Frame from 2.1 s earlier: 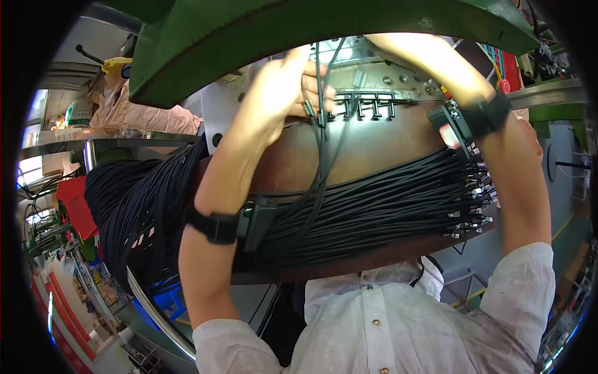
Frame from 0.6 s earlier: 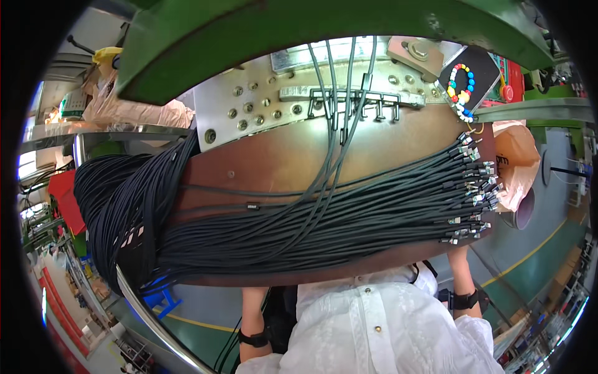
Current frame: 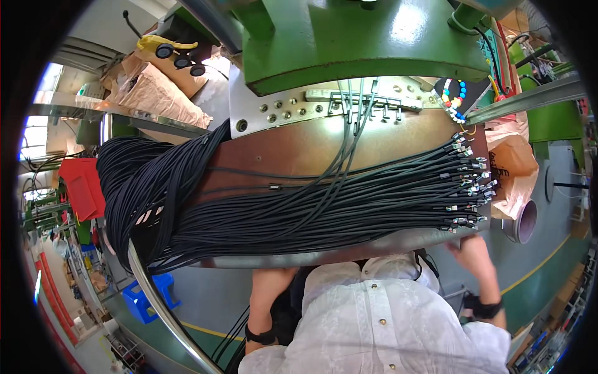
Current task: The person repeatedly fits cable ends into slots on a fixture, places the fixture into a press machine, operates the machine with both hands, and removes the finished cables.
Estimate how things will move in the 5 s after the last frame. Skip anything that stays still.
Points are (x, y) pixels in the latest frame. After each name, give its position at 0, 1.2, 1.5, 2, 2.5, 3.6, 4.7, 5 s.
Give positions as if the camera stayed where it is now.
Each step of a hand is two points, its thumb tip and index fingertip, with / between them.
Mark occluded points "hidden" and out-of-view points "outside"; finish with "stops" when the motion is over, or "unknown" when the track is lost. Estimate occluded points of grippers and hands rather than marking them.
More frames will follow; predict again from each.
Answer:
slotted metal fixture bar: (363, 100) (363, 100) (363, 100) (363, 100) (388, 135) (368, 166) (379, 166) (384, 165)
bunch of four black cables: hidden (307, 181) (402, 187) (435, 211) (361, 198) (373, 215) (385, 206) (394, 204)
black plastic molding runner: (366, 108) (395, 101) hidden hidden hidden hidden hidden hidden
left hand: (300, 267)/(295, 249) (301, 186)/(306, 180) (404, 198)/(385, 200) (444, 217)/(446, 220) (361, 202)/(378, 212) (371, 231)/(389, 244) (383, 217)/(403, 247) (393, 211)/(399, 238)
right hand: (451, 253)/(450, 244) (393, 112)/(410, 113) (494, 140)/(505, 149) (466, 177)/(444, 169) (404, 151)/(404, 130) (388, 177)/(386, 175) (406, 156)/(408, 151) (412, 163)/(412, 157)

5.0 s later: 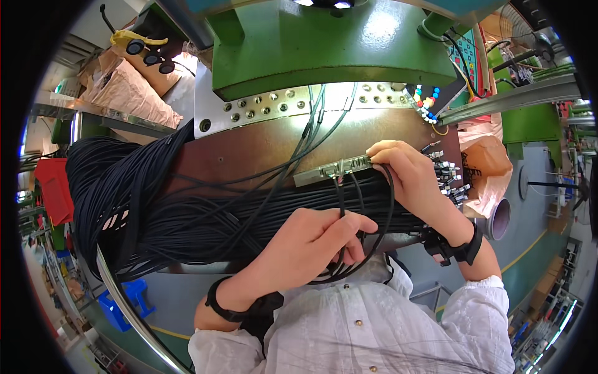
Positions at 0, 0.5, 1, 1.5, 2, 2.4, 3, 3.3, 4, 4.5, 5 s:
slotted metal fixture bar: (349, 165) (350, 166) (367, 160) (360, 166) (360, 166) (360, 166) (333, 128) hidden hidden hidden hidden
slotted metal fixture bar: hidden hidden hidden hidden hidden (356, 89) (332, 110) (321, 119) stops
bunch of four black cables: (308, 140) (308, 140) (308, 140) (308, 140) (320, 115) (227, 210) hidden hidden hidden hidden hidden
bunch of four black cables: (360, 206) (365, 218) (365, 218) (356, 214) (356, 214) (356, 214) (365, 193) (321, 138) (316, 141) (310, 144) (310, 144)
left hand: (358, 214)/(365, 241) (370, 190)/(367, 233) (334, 178)/(338, 170) (318, 151)/(323, 123) (321, 66)/(341, 83) (208, 150)/(230, 180) (265, 148)/(270, 127) (312, 61)/(333, 76) (298, 54)/(296, 48) (286, 62)/(284, 43) (250, 273)/(245, 264)
right hand: (379, 163)/(378, 157) (384, 165)/(381, 160) (394, 162)/(391, 156) (399, 138)/(394, 132) (376, 54)/(382, 55) (375, 97)/(374, 94) (373, 130)/(366, 122) (377, 82)/(376, 76) (355, 60)/(358, 53) (372, 55)/(376, 49) (436, 249)/(438, 237)

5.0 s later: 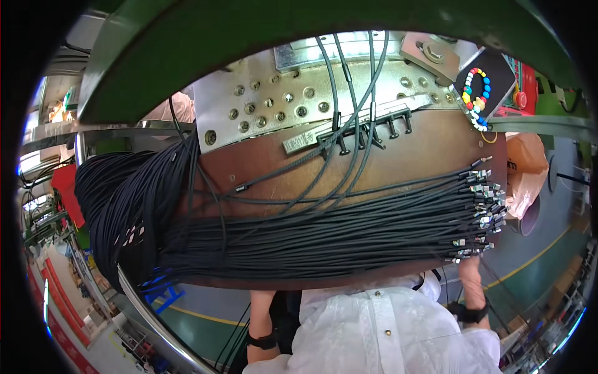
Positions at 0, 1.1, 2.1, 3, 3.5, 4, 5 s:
slotted metal fixture bar: (355, 122) (355, 122) (353, 116) (380, 205) (369, 209) (381, 199) (379, 201)
bunch of four black cables: hidden hidden (302, 213) (394, 249) (354, 258) (324, 258) (353, 263)
left hand: (277, 271)/(273, 261) (421, 305)/(432, 249) (296, 227)/(289, 216) (391, 241)/(407, 243) (364, 245)/(382, 257) (336, 251)/(358, 261) (344, 244)/(364, 254)
right hand: (466, 251)/(469, 238) (441, 146)/(430, 122) (408, 126)/(401, 107) (427, 218)/(418, 199) (392, 217)/(384, 220) (379, 218)/(367, 215) (398, 219)/(381, 209)

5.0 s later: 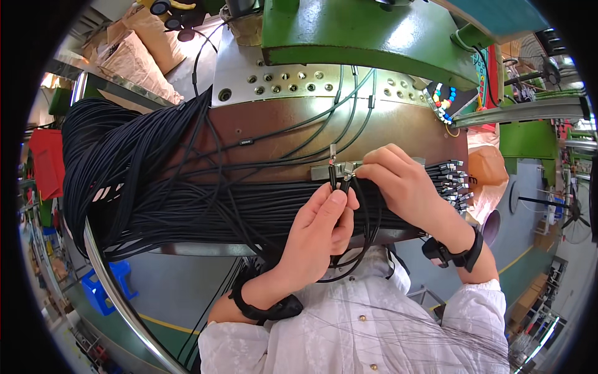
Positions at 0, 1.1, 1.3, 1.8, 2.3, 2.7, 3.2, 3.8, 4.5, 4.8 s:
slotted metal fixture bar: hidden hidden hidden hidden hidden hidden hidden (372, 87) (354, 99) (354, 99)
slotted metal fixture bar: (363, 169) (371, 165) (373, 157) (404, 157) (395, 159) (378, 157) (384, 154) (384, 154) (380, 65) hidden
bunch of four black cables: (335, 126) (335, 126) (335, 126) (335, 126) (335, 126) (335, 126) (364, 100) (157, 122) hidden hidden
bunch of four black cables: (350, 201) (383, 219) (389, 215) (372, 223) (372, 214) (353, 218) (353, 218) (353, 218) (392, 119) (336, 96)
black plastic molding runner: hidden hidden hidden hidden hidden hidden hidden (369, 94) (353, 110) (353, 110)
left hand: (337, 192)/(355, 204) (377, 181)/(385, 196) (385, 180)/(394, 190) (382, 193)/(371, 195) (366, 175)/(357, 170) (360, 58)/(355, 60) (389, 59)/(397, 75) (148, 59)/(177, 75) (395, 107)/(408, 138) (348, 35)/(358, 42)
right hand: (380, 184)/(367, 170) (410, 173)/(400, 163) (410, 171)/(402, 161) (422, 160)/(420, 154) (409, 165)/(408, 158) (418, 146)/(412, 137) (406, 48)/(403, 50) (400, 85)/(398, 78) (403, 76)/(397, 65) (397, 54)/(386, 42)

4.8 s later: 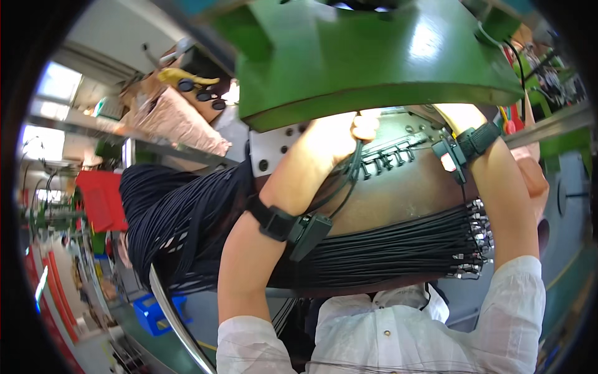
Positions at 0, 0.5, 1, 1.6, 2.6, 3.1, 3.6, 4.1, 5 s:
slotted metal fixture bar: (388, 148) (388, 148) (388, 148) (388, 148) (362, 158) (418, 189) stops
bunch of four black cables: (353, 168) (359, 176) (354, 185) stops
bunch of four black cables: hidden hidden hidden hidden hidden (298, 230) (292, 236) (469, 233) (380, 246)
black plastic molding runner: (387, 159) (387, 159) (387, 159) (387, 159) (373, 160) (430, 166) hidden hidden hidden
left hand: (360, 95)/(370, 102) (352, 104)/(352, 97) (333, 126)/(333, 94) (299, 288)/(295, 276) (407, 272)/(401, 232) (296, 239)/(292, 227) (302, 239)/(297, 233) (465, 246)/(463, 251) (384, 252)/(393, 253)
right hand: (414, 94)/(401, 83) (397, 100)/(392, 89) (412, 103)/(410, 85) (461, 267)/(468, 252) (413, 166)/(404, 143) (461, 173)/(455, 160) (438, 294)/(441, 288) (481, 241)/(473, 229) (390, 238)/(385, 235)

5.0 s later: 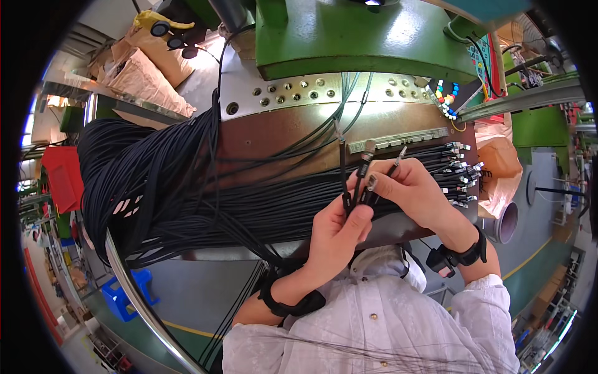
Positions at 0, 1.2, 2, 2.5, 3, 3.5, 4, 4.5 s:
slotted metal fixture bar: (398, 139) (362, 157) (363, 158) (368, 158) (364, 157) (377, 157) stops
bunch of four black cables: (359, 194) (341, 194) (347, 191) (364, 204) (348, 200) (369, 194) (378, 214) (387, 203)
left hand: (364, 201)/(373, 204) (344, 202)/(360, 214) (347, 198)/(370, 216) (365, 215)/(389, 233) (344, 201)/(376, 196) (365, 191)/(382, 202) (348, 207)/(365, 198) (375, 185)/(389, 203)
right hand: (371, 184)/(364, 181) (377, 159)/(376, 152) (376, 174)/(374, 166) (380, 180)/(377, 173) (384, 159)/(378, 156) (376, 188)/(373, 183) (413, 157)/(412, 147) (409, 156)/(405, 145)

